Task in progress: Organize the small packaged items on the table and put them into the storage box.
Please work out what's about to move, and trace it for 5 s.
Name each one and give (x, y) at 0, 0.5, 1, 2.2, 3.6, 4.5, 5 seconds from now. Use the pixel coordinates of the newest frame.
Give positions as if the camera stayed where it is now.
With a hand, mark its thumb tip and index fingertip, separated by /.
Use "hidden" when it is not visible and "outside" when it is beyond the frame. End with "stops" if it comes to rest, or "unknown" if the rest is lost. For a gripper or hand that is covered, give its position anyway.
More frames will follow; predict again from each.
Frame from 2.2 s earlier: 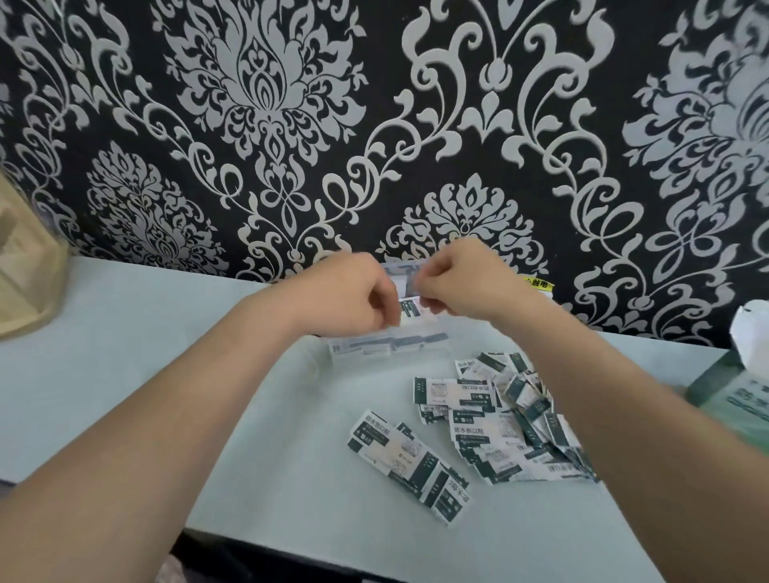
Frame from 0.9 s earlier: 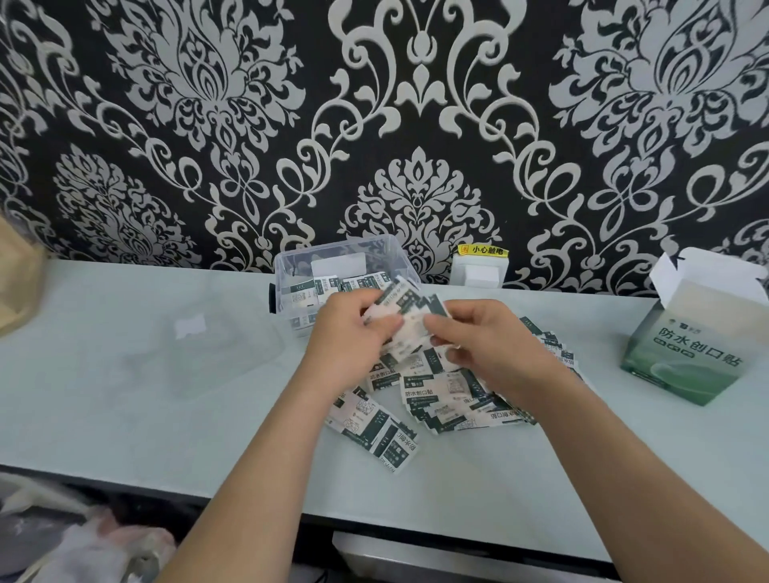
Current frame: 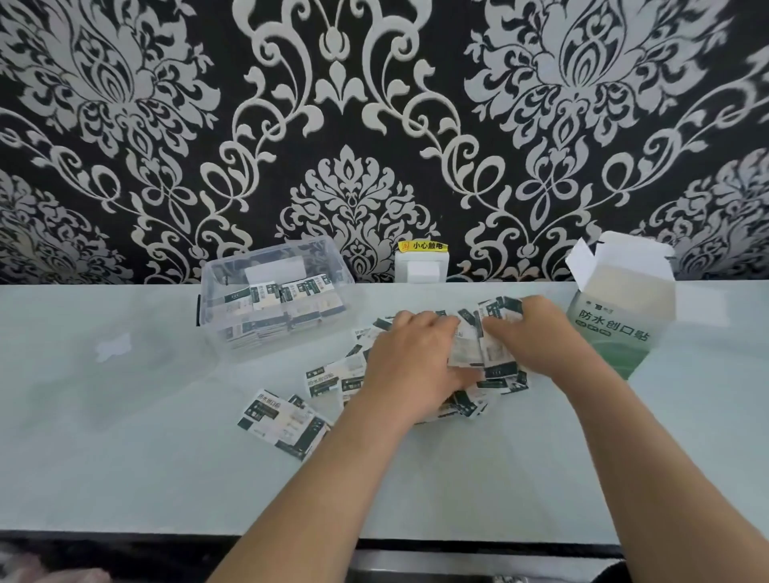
stack of wrapped bandages: (496, 339) (517, 332) (512, 315) (432, 313) (471, 362) (511, 332) (516, 334)
left hand: (483, 368)/(456, 319) (463, 351)/(452, 325) (457, 347)/(446, 333) (417, 300)/(416, 292) (501, 403)/(485, 294) (471, 403)/(453, 376) (471, 400)/(451, 400)
right hand: (483, 319)/(496, 333) (505, 311)/(511, 322) (504, 295)/(499, 308) (418, 293)/(404, 304) (432, 340)/(411, 339) (472, 349)/(487, 345) (481, 364)/(484, 347)

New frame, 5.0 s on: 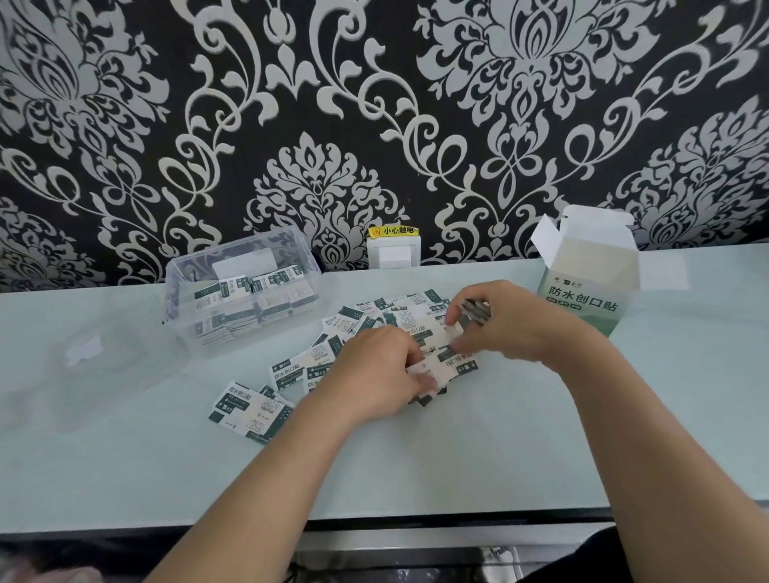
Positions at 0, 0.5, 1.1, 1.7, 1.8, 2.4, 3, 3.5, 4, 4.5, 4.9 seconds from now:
stack of wrapped bandages: (476, 313) (435, 298) (415, 334) (380, 336) (354, 321) (340, 292) (345, 306) (236, 209) (245, 275) (253, 284) (247, 286)
left hand: (437, 379)/(416, 381) (439, 309)/(416, 301) (432, 368)/(427, 271) (358, 308)/(377, 285) (338, 297)/(358, 280) (364, 333)/(349, 241) (391, 359)/(383, 257) (231, 216)/(232, 193) (238, 296)/(250, 289) (231, 288)/(254, 288) (214, 283)/(235, 289)
right hand: (445, 344)/(448, 327) (423, 258)/(400, 248) (385, 319)/(375, 314) (351, 316)/(319, 297) (347, 320)/(352, 298) (329, 316)/(350, 313) (331, 314)/(318, 305) (252, 253)/(255, 239) (257, 286)/(259, 272) (281, 280)/(272, 276) (276, 284)/(268, 273)

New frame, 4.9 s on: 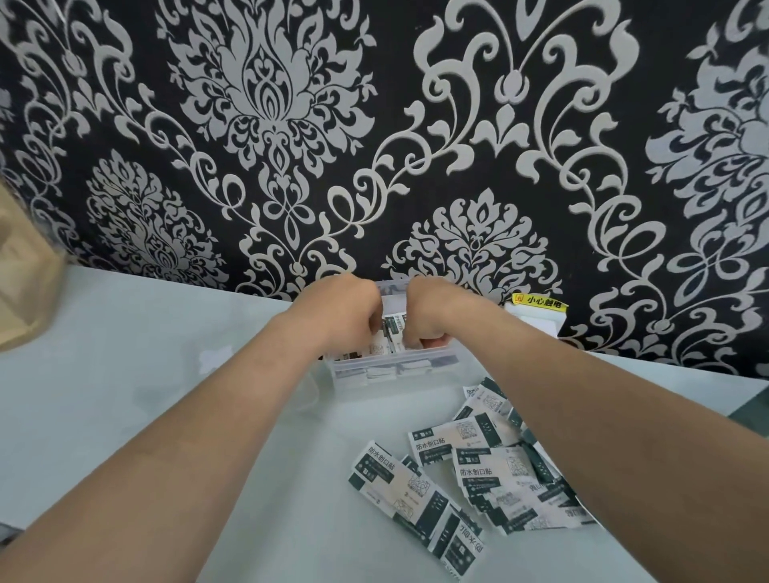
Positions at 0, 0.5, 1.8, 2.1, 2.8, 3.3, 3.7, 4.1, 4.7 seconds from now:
stack of wrapped bandages: hidden hidden (483, 436) (495, 401) (600, 391) (655, 400) (655, 404) (621, 392) (625, 410)
left hand: (360, 322)/(377, 332) (385, 319)/(398, 329) (489, 469)/(487, 435) (492, 421)/(500, 417) (586, 389)/(580, 360) (568, 385)/(543, 363) (551, 375)/(573, 364) (601, 390)/(573, 347) (677, 496)/(659, 338)
right hand: (420, 337)/(421, 326) (422, 302)/(417, 306) (581, 422)/(593, 420) (582, 392)/(599, 391) (593, 362)/(566, 369) (666, 375)/(645, 373) (660, 383)/(668, 368) (612, 363)/(601, 361) (601, 363)/(567, 371)

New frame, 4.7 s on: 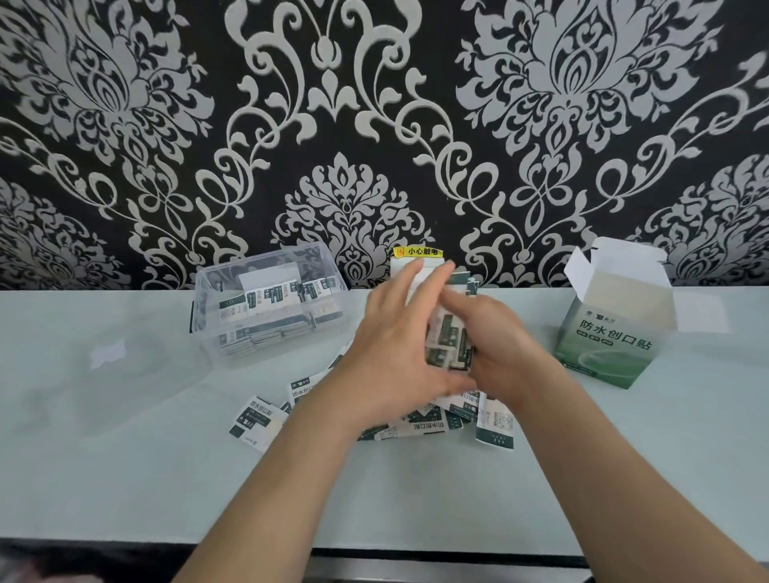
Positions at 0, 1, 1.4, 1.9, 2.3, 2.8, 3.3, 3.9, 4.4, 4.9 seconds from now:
stack of wrapped bandages: (448, 325) (407, 334) (408, 326) (390, 304) (377, 324) (365, 334) (376, 313) (384, 323) (286, 255) (297, 273)
left hand: (480, 383)/(457, 258) (394, 330)/(409, 305) (417, 313)/(422, 302) (427, 294)/(415, 279) (389, 281)/(388, 291) (375, 279)/(370, 308) (427, 346)/(401, 247) (415, 366)/(417, 284) (288, 231)/(281, 229) (280, 264)/(285, 260)
right hand: (433, 291)/(413, 304) (400, 311)/(378, 330) (424, 308)/(405, 308) (395, 304)/(395, 330) (386, 283)/(380, 336) (360, 353)/(375, 344) (372, 325)/(388, 318) (374, 317)/(363, 300) (290, 278)/(297, 259) (326, 271)/(319, 277)

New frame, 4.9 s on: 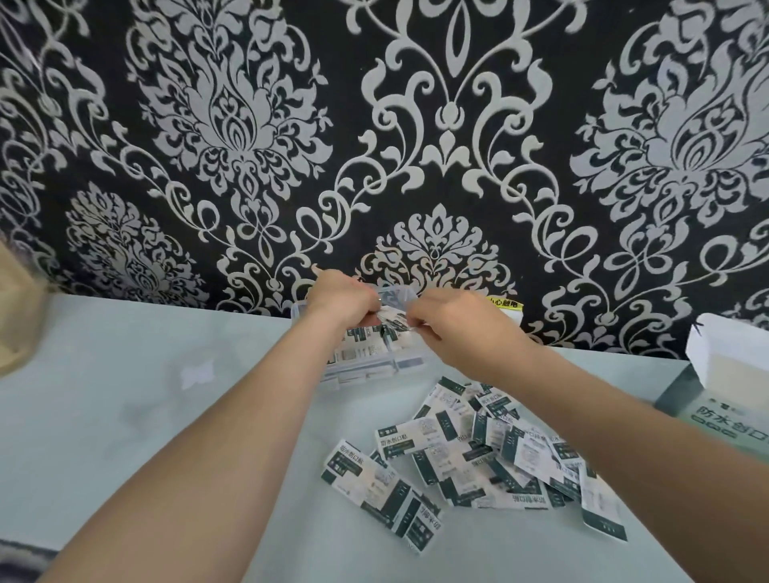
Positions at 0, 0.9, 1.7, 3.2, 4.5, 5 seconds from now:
stack of wrapped bandages: (394, 319) (389, 335) (397, 335) stops
left hand: (372, 306)/(375, 302) (388, 331)/(398, 317) (395, 320)/(410, 315) (422, 341)/(413, 324) (413, 396)/(420, 383) (422, 373)/(441, 353)
right hand: (425, 320)/(417, 326) (417, 326)/(400, 339) (430, 297)/(411, 307) (507, 391)/(489, 366) (461, 361)/(451, 377) (424, 393)/(419, 371)

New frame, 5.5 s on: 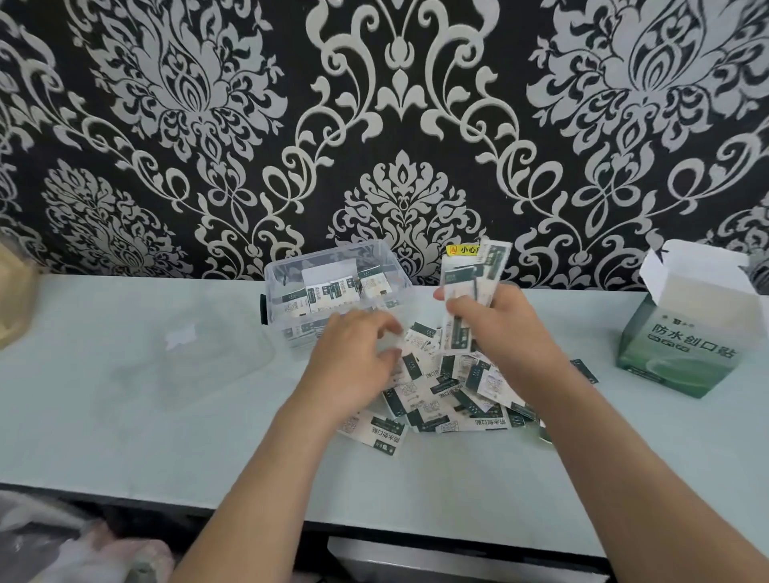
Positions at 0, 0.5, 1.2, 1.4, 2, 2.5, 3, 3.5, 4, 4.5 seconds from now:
bunch of wrapped bandages: (469, 292) (472, 291) (491, 306) (504, 306) (498, 304) (529, 323) (544, 324) (504, 310) (523, 308) (477, 318)
left hand: (404, 345)/(404, 323) (404, 338)/(394, 359) (414, 349)/(396, 324) (413, 354)/(404, 340) (463, 337)/(436, 314) (497, 377)/(487, 341) (501, 384)/(489, 357) (478, 306)/(488, 308) (487, 333)/(509, 301) (509, 384)/(511, 305)
right hand: (447, 298)/(433, 294) (450, 289)/(449, 312) (477, 285)/(458, 291) (485, 283)/(476, 298) (472, 289)/(463, 294) (516, 352)/(516, 359) (517, 344)/(513, 348) (509, 276)/(478, 320) (498, 293)/(468, 301) (467, 356)/(452, 359)

